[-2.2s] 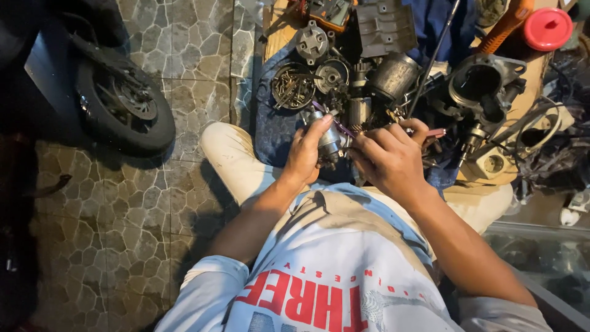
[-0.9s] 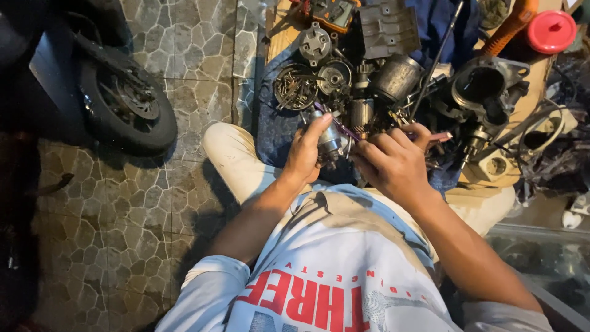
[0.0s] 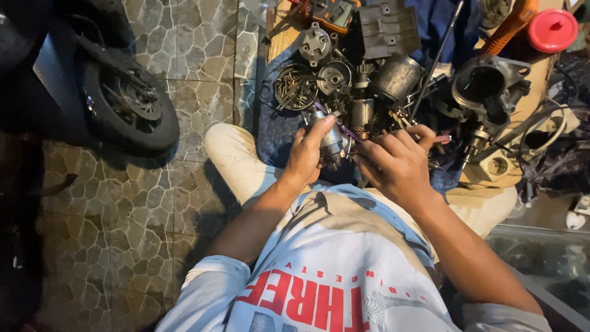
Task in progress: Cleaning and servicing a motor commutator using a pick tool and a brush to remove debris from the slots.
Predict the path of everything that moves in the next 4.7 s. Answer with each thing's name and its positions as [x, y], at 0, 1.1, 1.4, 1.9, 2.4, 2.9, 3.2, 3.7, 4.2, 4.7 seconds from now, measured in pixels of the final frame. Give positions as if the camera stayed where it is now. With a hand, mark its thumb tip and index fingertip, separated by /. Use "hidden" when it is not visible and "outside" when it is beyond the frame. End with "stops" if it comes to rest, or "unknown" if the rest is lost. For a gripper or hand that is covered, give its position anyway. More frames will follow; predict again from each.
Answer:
cylindrical metal motor part: [331, 139] [330, 140] [331, 141] [331, 141] [328, 139] [330, 137] [329, 141] [335, 135] [333, 134] [342, 148]
pink-handled pick tool: [439, 139] [440, 138] [438, 137] [438, 137] [435, 136] [429, 142] [433, 156] hidden hidden hidden
left hand: [334, 113]/[329, 123] [335, 113]/[331, 124] [334, 115]/[333, 124] [333, 114]/[334, 125] [329, 114]/[331, 122] [332, 113]/[334, 119] [333, 119]/[325, 118] [323, 130]/[331, 120] [316, 121]/[325, 118] [349, 175]/[342, 136]
right hand: [353, 155]/[363, 146] [353, 153]/[362, 146] [352, 154]/[359, 146] [353, 155]/[361, 148] [350, 152]/[358, 146] [349, 162]/[357, 152] [369, 156]/[377, 146] [376, 157]/[379, 152] [350, 178]/[350, 156] [360, 165]/[358, 150]

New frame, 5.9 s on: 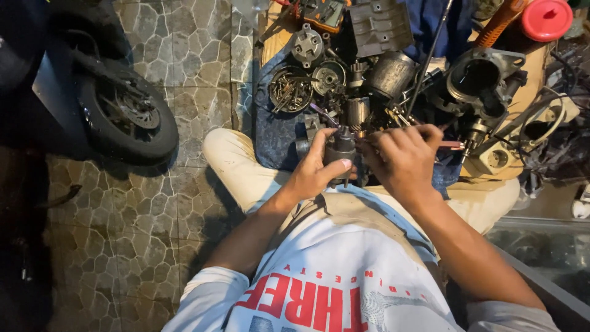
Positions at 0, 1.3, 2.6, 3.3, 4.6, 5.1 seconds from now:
pink-handled pick tool: [446, 144] [452, 135] [447, 136] [445, 136] [439, 160] [437, 154]
left hand: [351, 164]/[346, 134] [347, 160]/[342, 136] [349, 160]/[343, 135] [349, 163]/[342, 137] [354, 164]/[345, 148] [357, 162]/[342, 151]
right hand: [362, 141]/[373, 141] [363, 130]/[369, 133] [361, 131]/[367, 130] [362, 129]/[367, 129] [368, 147]/[377, 142] [361, 147]/[370, 145]

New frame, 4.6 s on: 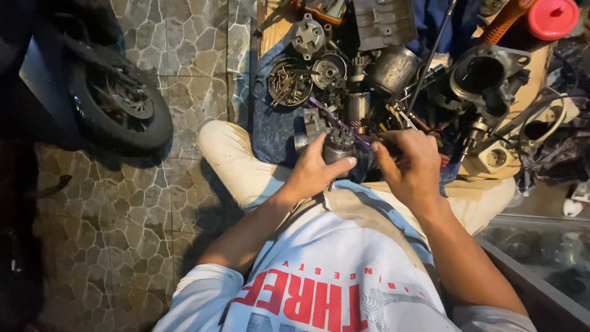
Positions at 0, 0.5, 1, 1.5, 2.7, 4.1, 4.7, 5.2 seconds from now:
pink-handled pick tool: [442, 159] [441, 153] [441, 151] stops
left hand: [356, 161]/[348, 144] [360, 158]/[344, 147] [357, 157]/[342, 145] [359, 158]/[337, 136] [354, 158]/[345, 144] stops

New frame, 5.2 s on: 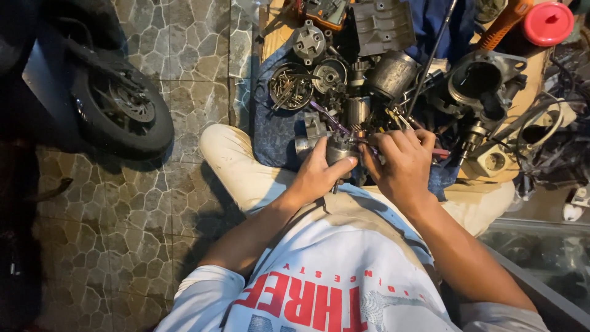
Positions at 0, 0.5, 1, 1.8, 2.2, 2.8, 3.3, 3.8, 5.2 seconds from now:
pink-handled pick tool: [438, 152] [438, 152] [438, 152] [439, 151] [438, 150] [437, 152] [366, 149] [369, 154] [361, 158]
right hand: [362, 142]/[371, 143] [362, 141]/[372, 142] [363, 141]/[372, 142] [365, 140]/[375, 141] [362, 138]/[372, 139] [361, 141]/[372, 140] [367, 153]/[368, 150] [362, 155]/[366, 150] [365, 174]/[371, 162]

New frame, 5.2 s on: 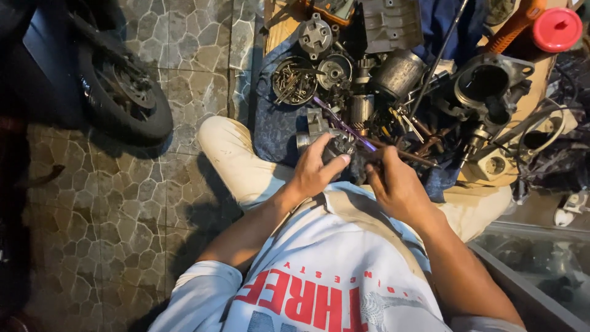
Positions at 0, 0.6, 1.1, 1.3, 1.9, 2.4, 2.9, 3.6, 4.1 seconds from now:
right hand: [369, 172]/[376, 160] [369, 166]/[370, 169] [365, 166]/[366, 162] [365, 166]/[364, 161] [370, 172]/[372, 166] [370, 171]/[374, 169] stops

